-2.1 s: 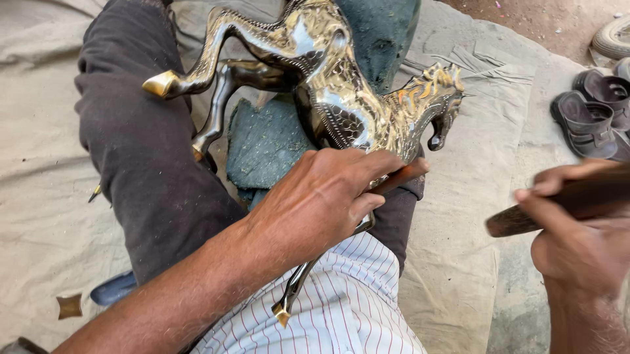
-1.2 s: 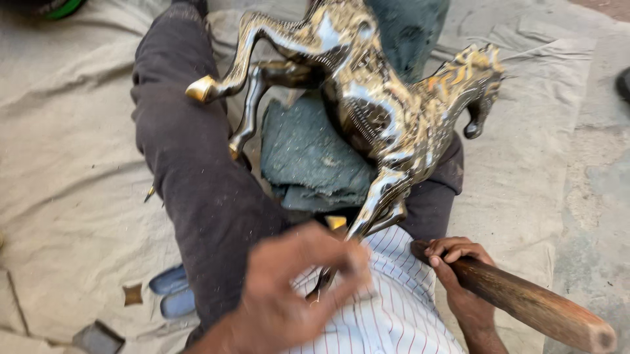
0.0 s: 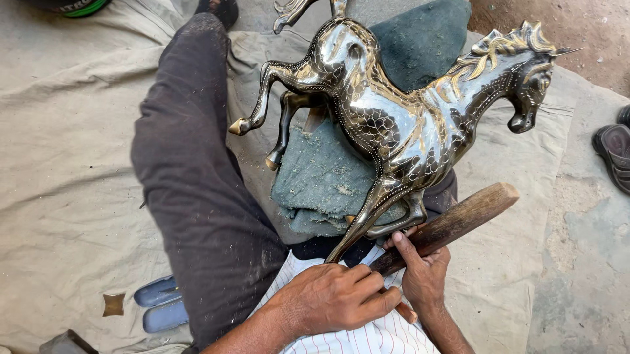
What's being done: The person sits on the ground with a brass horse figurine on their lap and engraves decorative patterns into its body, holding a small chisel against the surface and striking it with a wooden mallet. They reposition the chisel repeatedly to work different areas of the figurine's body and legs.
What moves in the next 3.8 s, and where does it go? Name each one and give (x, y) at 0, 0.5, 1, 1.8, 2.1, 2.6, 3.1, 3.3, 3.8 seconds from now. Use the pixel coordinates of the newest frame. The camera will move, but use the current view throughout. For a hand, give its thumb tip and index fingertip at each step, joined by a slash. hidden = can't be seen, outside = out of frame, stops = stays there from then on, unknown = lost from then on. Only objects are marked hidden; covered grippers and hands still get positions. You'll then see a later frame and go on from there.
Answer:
small brown-handled chisel: (402, 310) (349, 207) (384, 186) (399, 199) (402, 198) (397, 200) (395, 204) (398, 205) (393, 217)
wooden mallet stick: (448, 228) (483, 217) (588, 205) (511, 199) (505, 179) (540, 123) (476, 179) (558, 136) (503, 218)
left hand: (376, 303)/(395, 288) (351, 223)/(347, 188) (385, 210)/(383, 167) (392, 217)/(395, 179) (391, 219)/(396, 184) (389, 221)/(393, 183) (387, 226)/(391, 187) (383, 230)/(394, 191) (379, 237)/(389, 202)
right hand: (399, 236)/(402, 236) (428, 234)/(436, 233) (514, 243)/(530, 216) (548, 213)/(552, 189) (534, 204)/(541, 179) (507, 201)/(504, 177) (513, 216)/(514, 185) (515, 218)/(519, 188) (552, 243)/(554, 225)

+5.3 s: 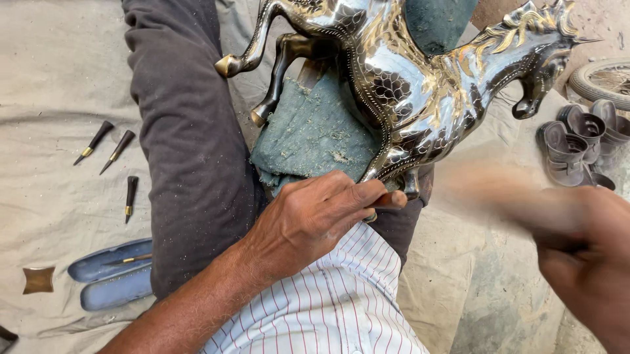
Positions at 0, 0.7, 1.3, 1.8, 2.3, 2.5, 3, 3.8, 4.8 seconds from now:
small brown-handled chisel: (385, 201) (379, 200) (380, 199) (376, 202) (372, 207) (370, 202) (374, 210) (368, 214) (271, 7)
wooden mallet stick: (512, 205) (480, 209) (575, 183) (469, 204) (550, 196) (558, 224) (567, 219) (458, 204) (430, 222)
left hand: (369, 216)/(382, 184) (366, 217)/(380, 185) (363, 220)/(373, 185) (360, 223)/(372, 187) (357, 224)/(370, 193) (352, 224)/(365, 191) (354, 231)/(369, 196) (351, 234)/(364, 200) (272, 17)/(259, 11)
right hand: (529, 225)/(539, 201) (520, 225)/(528, 204) (507, 218)/(515, 204) (510, 223)/(506, 201) (506, 222)/(520, 203) (503, 215)/(534, 208) (493, 222)/(509, 211) (501, 224)/(508, 209) (420, 214)/(419, 213)

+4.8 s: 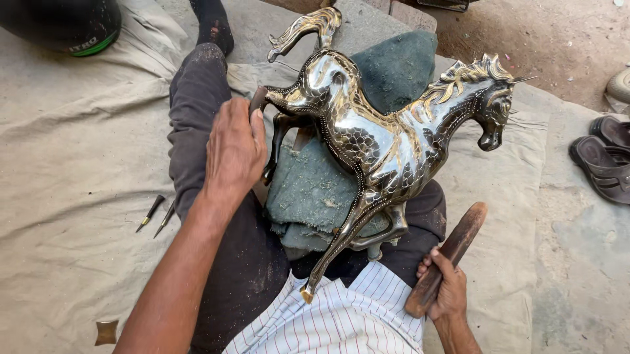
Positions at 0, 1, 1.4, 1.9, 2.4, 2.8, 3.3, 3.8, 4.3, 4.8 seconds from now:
engraved brass horse figurine: (372, 136) (365, 131) (376, 104) (360, 130) (342, 115) (328, 108) (330, 98) stops
small brown-handled chisel: (257, 102) (261, 109) (340, 147) (463, 318) (458, 297) (425, 275) (332, 111) (337, 100) (348, 98) (349, 99)
wooden mallet stick: (447, 259) (445, 246) (442, 239) (446, 238) (445, 230) (443, 220) (539, 119) outside outside (493, 15)
left hand: (258, 108)/(250, 106) (265, 121)/(251, 117) (358, 158)/(359, 137) (430, 322)/(414, 307) (418, 296)/(421, 281) (418, 293)/(440, 281) (341, 134)/(339, 107) (347, 121)/(340, 92) (354, 123)/(344, 80) (354, 126)/(344, 82)
right hand: (434, 251)/(435, 250) (431, 240)/(430, 240) (426, 236)/(426, 235) (429, 234)/(429, 233) (424, 232)/(425, 233) (419, 230)/(422, 230) (482, 186)/(493, 152) (524, 97)/(536, 73) (556, 21)/outside (567, 20)/outside

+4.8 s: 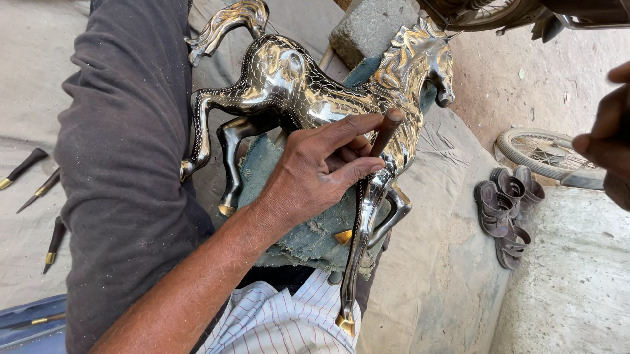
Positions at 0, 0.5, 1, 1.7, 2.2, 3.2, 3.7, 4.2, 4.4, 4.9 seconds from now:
small brown-handled chisel: (384, 137) (388, 139) (388, 146) (386, 149) (384, 148) (399, 169) (408, 177) (413, 179) (412, 179) (385, 152)
wooden mallet stick: (522, 92) (519, 111) (501, 125) (488, 120) (528, 94) (536, 141) (510, 151) (582, 139) (523, 148) (533, 141)
left hand: (379, 168)/(385, 116) (382, 171)/(386, 120) (383, 176)/(390, 127) (377, 180)/(383, 133) (381, 182)/(385, 136) (392, 200)/(402, 148) (394, 202)/(406, 154) (398, 207)/(413, 167) (398, 204)/(411, 162) (385, 185)/(386, 138)
right hand: (577, 126)/(577, 89) (580, 140)/(576, 109) (577, 159)/(571, 134) (559, 173)/(561, 150) (573, 167)/(572, 141) (567, 190)/(573, 174) (548, 196)/(547, 184) (542, 193)/(557, 190) (561, 204)/(564, 181) (492, 208)/(510, 194)

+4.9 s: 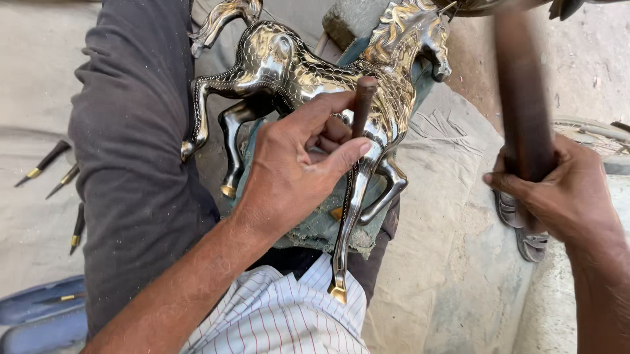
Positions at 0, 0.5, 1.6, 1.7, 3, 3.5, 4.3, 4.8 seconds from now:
small brown-handled chisel: (361, 113) (356, 125) (376, 134) (380, 136) (378, 142) (380, 148) (373, 148) (379, 161)
wooden mallet stick: (524, 103) (597, 83) (491, 86) (494, 73) (449, 91) (444, 103) (543, 71) (506, 98)
left hand: (364, 145)/(361, 99) (366, 157)/(358, 122) (372, 165)/(374, 131) (375, 167)/(379, 129) (375, 174)/(373, 138) (373, 179)/(373, 144) (371, 182)/(370, 144) (374, 192)/(375, 151)
right hand: (486, 175)/(504, 160) (533, 120)/(573, 63) (527, 153)/(521, 136) (504, 145)/(507, 111) (525, 138)/(506, 118) (514, 149)/(492, 123) (512, 144)/(508, 100) (507, 160)/(509, 141)

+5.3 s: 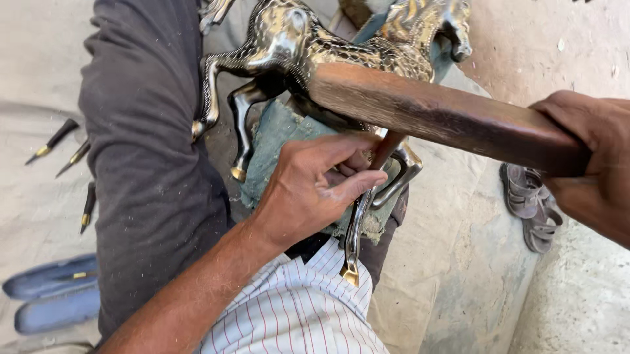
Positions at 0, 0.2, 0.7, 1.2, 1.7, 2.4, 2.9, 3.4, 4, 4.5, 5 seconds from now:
small brown-handled chisel: (385, 150) (392, 149) (383, 149) (390, 151) (383, 153) (388, 164) (397, 176) (386, 174) (388, 176) (381, 179) (385, 193)
wooden mallet stick: (448, 118) (478, 103) (464, 114) (469, 84) (522, 79) (600, 81) (599, 101) (510, 153) (561, 101) (552, 99) (539, 121)
left hand: (383, 176)/(382, 137) (382, 180)/(384, 141) (380, 180)/(375, 144) (378, 188)/(377, 149) (378, 189)/(378, 150) (381, 200)/(382, 159) (387, 207)/(389, 163) (384, 205)/(379, 166) (379, 213)/(379, 174) (379, 218)/(376, 178) (380, 224)/(377, 181)
right hand: (531, 161)/(518, 128) (538, 170)/(508, 140) (555, 159)/(538, 123) (549, 169)/(545, 136) (541, 156)/(540, 124) (531, 150)/(547, 116) (523, 174)/(536, 165) (542, 195)/(525, 180) (528, 179)/(545, 157) (528, 174)/(547, 139) (519, 191)/(527, 173)

